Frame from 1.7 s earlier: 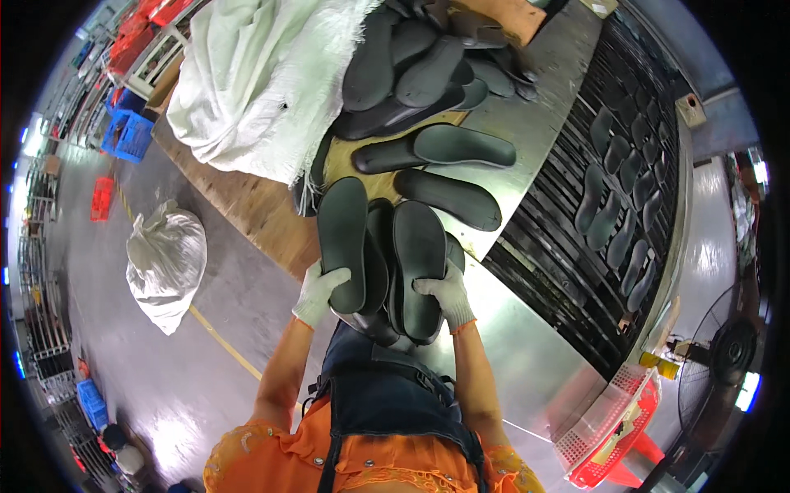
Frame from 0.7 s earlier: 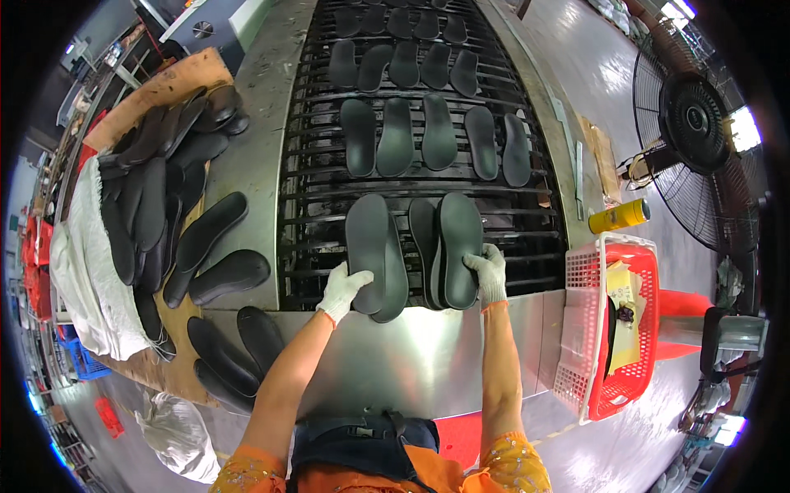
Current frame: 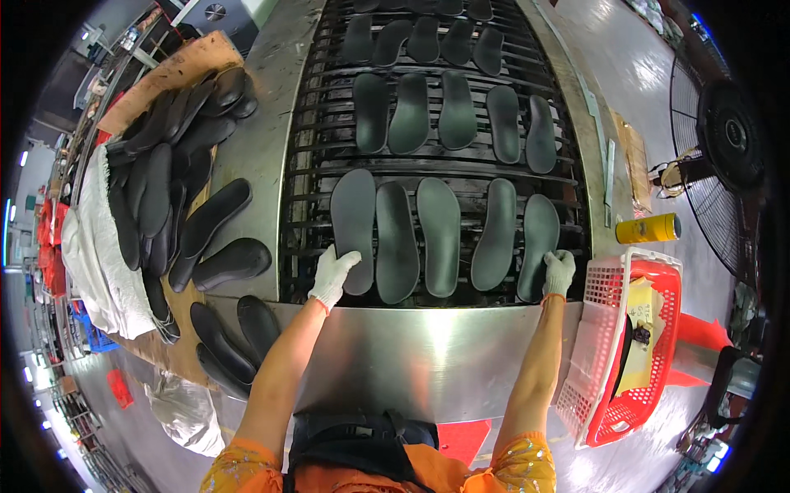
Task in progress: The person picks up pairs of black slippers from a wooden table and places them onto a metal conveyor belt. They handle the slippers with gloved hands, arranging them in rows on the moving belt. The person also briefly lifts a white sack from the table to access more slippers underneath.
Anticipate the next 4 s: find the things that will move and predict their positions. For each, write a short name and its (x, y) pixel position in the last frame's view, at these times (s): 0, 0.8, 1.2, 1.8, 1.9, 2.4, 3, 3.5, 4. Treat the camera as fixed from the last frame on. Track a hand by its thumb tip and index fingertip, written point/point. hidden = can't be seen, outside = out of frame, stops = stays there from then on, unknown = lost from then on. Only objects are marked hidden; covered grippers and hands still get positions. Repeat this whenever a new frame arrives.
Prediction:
pair of black slipper soles: (368, 234) (378, 194) stops
stack of black slipper soles: (518, 242) (498, 189) stops
black slipper sole: (260, 327) (260, 327) (253, 325) (253, 338) (255, 344) (242, 348) (253, 339) (289, 324) (295, 326)
black slipper sole: (222, 341) (208, 336) (226, 333) (257, 345) (256, 352) (244, 352) (265, 334) (293, 320) (301, 322)
black slipper sole: (222, 371) (222, 371) (222, 371) (222, 371) (222, 371) (239, 365) (257, 342) (285, 327) (291, 328)
left hand: (358, 254)/(358, 245) (249, 344)/(229, 333) (252, 347)/(214, 334) (270, 358)/(249, 338) (264, 364)/(246, 345) (241, 360)/(220, 354) (247, 330)/(259, 321) (243, 284)/(228, 247) (242, 287)/(229, 257)
right hand: (548, 255)/(553, 253) (305, 362)/(313, 329) (279, 354)/(265, 314) (271, 350)/(275, 326) (268, 355)/(272, 334) (261, 359)/(261, 345) (275, 357)/(273, 335) (308, 343)/(308, 320) (318, 347)/(315, 325)

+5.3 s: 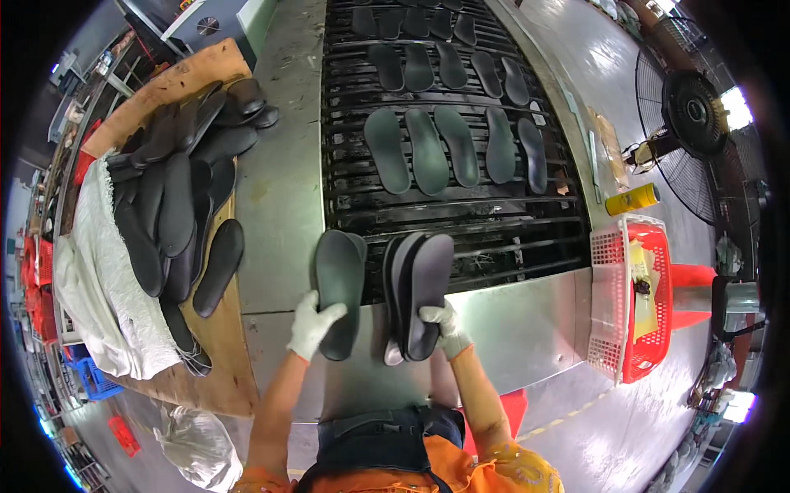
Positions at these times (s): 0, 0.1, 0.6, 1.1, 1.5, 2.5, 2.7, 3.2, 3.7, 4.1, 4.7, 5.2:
black slipper sole: (428, 293) (465, 277) (521, 226) (543, 222) (544, 215) (484, 195) stops
black slipper sole: (405, 291) (446, 272) (526, 213) (412, 211) stops
black slipper sole: (391, 296) (430, 282) (499, 230) (372, 202) stops
black slipper sole: (354, 277) (391, 276) (466, 232) (339, 213) stops
black slipper sole: (337, 293) (369, 289) (429, 247) (413, 236) (394, 235) (324, 200) stops
pile of black slipper soles: (167, 222) (167, 222) (167, 222) (167, 222) (167, 222) (174, 217) (176, 214) (195, 229) (233, 291) (229, 316) (218, 319) (218, 319)
stack of black slipper soles: hidden hidden hidden hidden hidden hidden hidden hidden hidden hidden (280, 318) (273, 293)
left hand: (340, 308)/(333, 298) (370, 301)/(361, 291) (426, 257)/(412, 255) (401, 250)/(394, 251) (395, 254)/(381, 249) (174, 265)/(153, 264) (164, 248)/(143, 242) (153, 250)/(147, 236) (193, 314)/(184, 291) (216, 342)/(199, 316) (219, 319)/(200, 300) (252, 332)/(226, 304)
right hand: (421, 312)/(417, 293) (451, 293)/(446, 276) (507, 236)/(503, 229) (539, 233)/(539, 229) (543, 239)/(551, 229) (228, 172)/(228, 161) (207, 160)/(207, 150) (227, 190)/(225, 185) (277, 258)/(276, 246) (299, 294)/(309, 258) (307, 340)/(284, 320) (306, 305)/(315, 285)

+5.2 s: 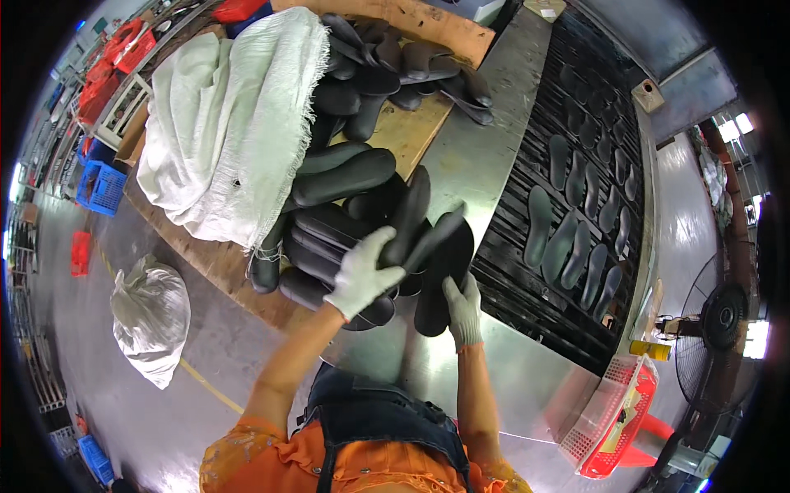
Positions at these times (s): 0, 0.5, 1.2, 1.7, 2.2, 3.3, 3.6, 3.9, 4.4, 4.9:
stack of black slipper soles: (432, 253) (420, 236) (413, 247) (422, 267) (466, 328) (553, 289) (562, 300) (569, 298) (580, 306) (577, 283)
black slipper sole: (331, 299) (331, 299) (338, 303) (345, 314) (369, 331) (524, 281) (537, 267) stops
black slipper sole: hidden hidden hidden hidden (406, 226) (406, 226) (406, 226) (403, 232) (488, 267) (596, 309)
left hand: (396, 271)/(386, 231) (423, 311)/(428, 298) (332, 322)/(329, 292) (327, 333)/(332, 296) (356, 362)/(347, 320) (515, 283)/(509, 267) (458, 280)/(457, 274) (376, 238)/(391, 247) (442, 299)/(440, 295) (518, 347)/(515, 341)
right hand: (447, 279)/(453, 268) (415, 270)/(465, 232) (415, 275)/(441, 263) (421, 298)/(435, 279) (452, 350)/(453, 331) (545, 302)/(542, 291) (556, 313)/(554, 306) (558, 310)/(581, 304) (567, 320)/(582, 315) (581, 331)/(588, 323)

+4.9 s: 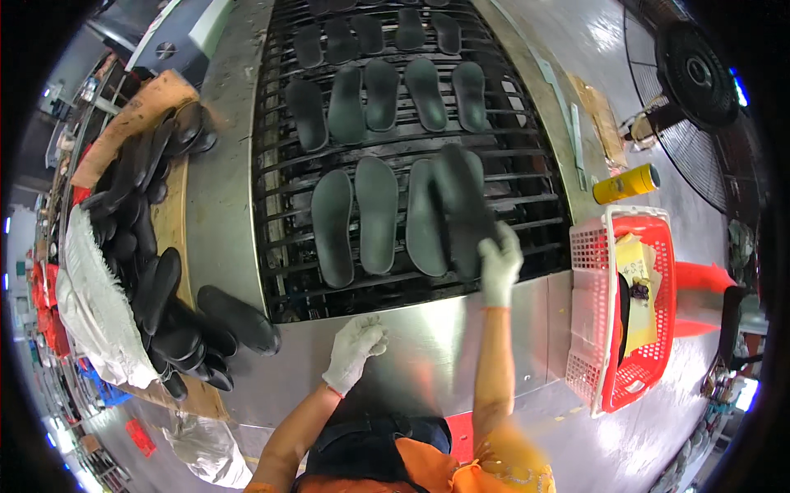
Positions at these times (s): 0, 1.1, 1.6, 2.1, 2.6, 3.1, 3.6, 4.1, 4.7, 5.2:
black slipper sole: (464, 212) (430, 211) stops
pair of black slipper soles: hidden (207, 380) (200, 375) (203, 375) (189, 364) (191, 361) (196, 365) (225, 389) (267, 376) (341, 285)
stack of black slipper soles: (178, 345) (178, 350) (177, 351) (173, 348) (171, 335) (190, 330) (220, 330) (301, 352) (334, 348) (420, 263)
left hand: (376, 331)/(379, 322) (226, 374)/(222, 373) (221, 365)/(219, 361) (220, 360)/(210, 359) (219, 359)/(205, 362) (216, 356)/(208, 348) (217, 359)/(218, 348) (246, 386)/(241, 371) (278, 374)/(270, 355) (337, 286)/(333, 271)
right hand: (482, 245)/(491, 224) (222, 351)/(190, 344) (207, 364)/(190, 365) (208, 358)/(180, 345) (196, 338)/(184, 330) (217, 335)/(213, 317) (251, 353)/(246, 333) (330, 374)/(325, 354) (350, 374)/(345, 350) (420, 291)/(420, 269)

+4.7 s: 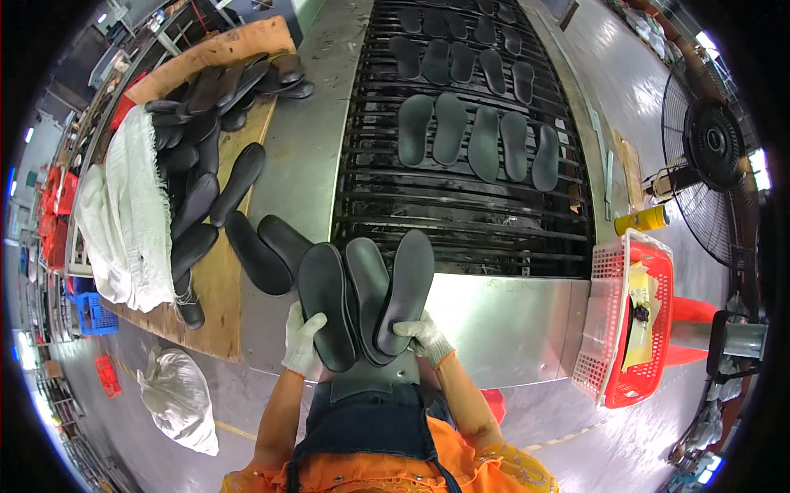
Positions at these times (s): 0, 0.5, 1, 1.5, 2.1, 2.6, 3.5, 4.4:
pair of black slipper soles: (327, 306) (417, 236) (424, 218) (405, 214) (417, 133) stops
stack of black slipper soles: (393, 296) (482, 236) (516, 229) (528, 230) (508, 148) stops
black slipper sole: (286, 243) (286, 243) (286, 243) (286, 243) (286, 243) (286, 239) (297, 265) (291, 267)
black slipper sole: (255, 253) (255, 253) (255, 253) (255, 253) (255, 253) (266, 253) (306, 256) (300, 261)
black slipper sole: (238, 184) (238, 184) (238, 184) (238, 184) (238, 184) (238, 184) (237, 186) (312, 259)
left hand: (323, 317)/(315, 299) (405, 243)/(400, 231) (400, 221)/(397, 215) (377, 215)/(374, 207) (319, 251)/(306, 239) (275, 276)/(255, 267) (249, 227)/(229, 207) (246, 273)/(236, 256)
right hand: (395, 329)/(392, 307) (475, 262)/(475, 247) (520, 246)/(522, 239) (545, 247)/(544, 246) (453, 263)/(466, 240) (318, 276)/(313, 240) (312, 284)/(318, 270) (311, 289)/(317, 273)

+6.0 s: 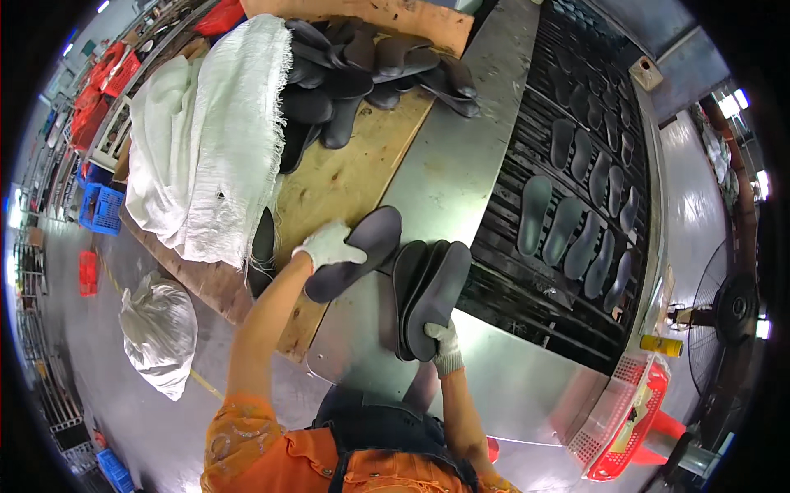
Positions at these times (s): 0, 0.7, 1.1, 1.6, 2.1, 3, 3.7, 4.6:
black slipper sole: (409, 293) (470, 344) (472, 345) (515, 321) (571, 300) (571, 300) (578, 290) (531, 223)
black slipper sole: (425, 296) (477, 345) (475, 345) (511, 323) (564, 313) (587, 299) stops
black slipper sole: (438, 299) (489, 348) (487, 348) (523, 328) (571, 314) (603, 317) stops
pair of black slipper soles: (354, 254) (407, 332) (422, 341) (486, 322) (525, 288) (519, 272) (533, 249) (533, 249)
left hand: (359, 258)/(343, 235) (406, 322)/(404, 316) (410, 344)/(401, 326) (476, 324)/(472, 306) (508, 281)/(503, 268) (494, 268)/(488, 252) (467, 274)/(461, 256) (299, 177)/(285, 162)
right hand: (426, 327)/(426, 310) (472, 371)/(474, 352) (470, 371)/(475, 350) (507, 350)/(513, 329) (563, 325)/(562, 321) (579, 324)/(592, 319) (541, 317)/(564, 305) (369, 104)/(376, 83)

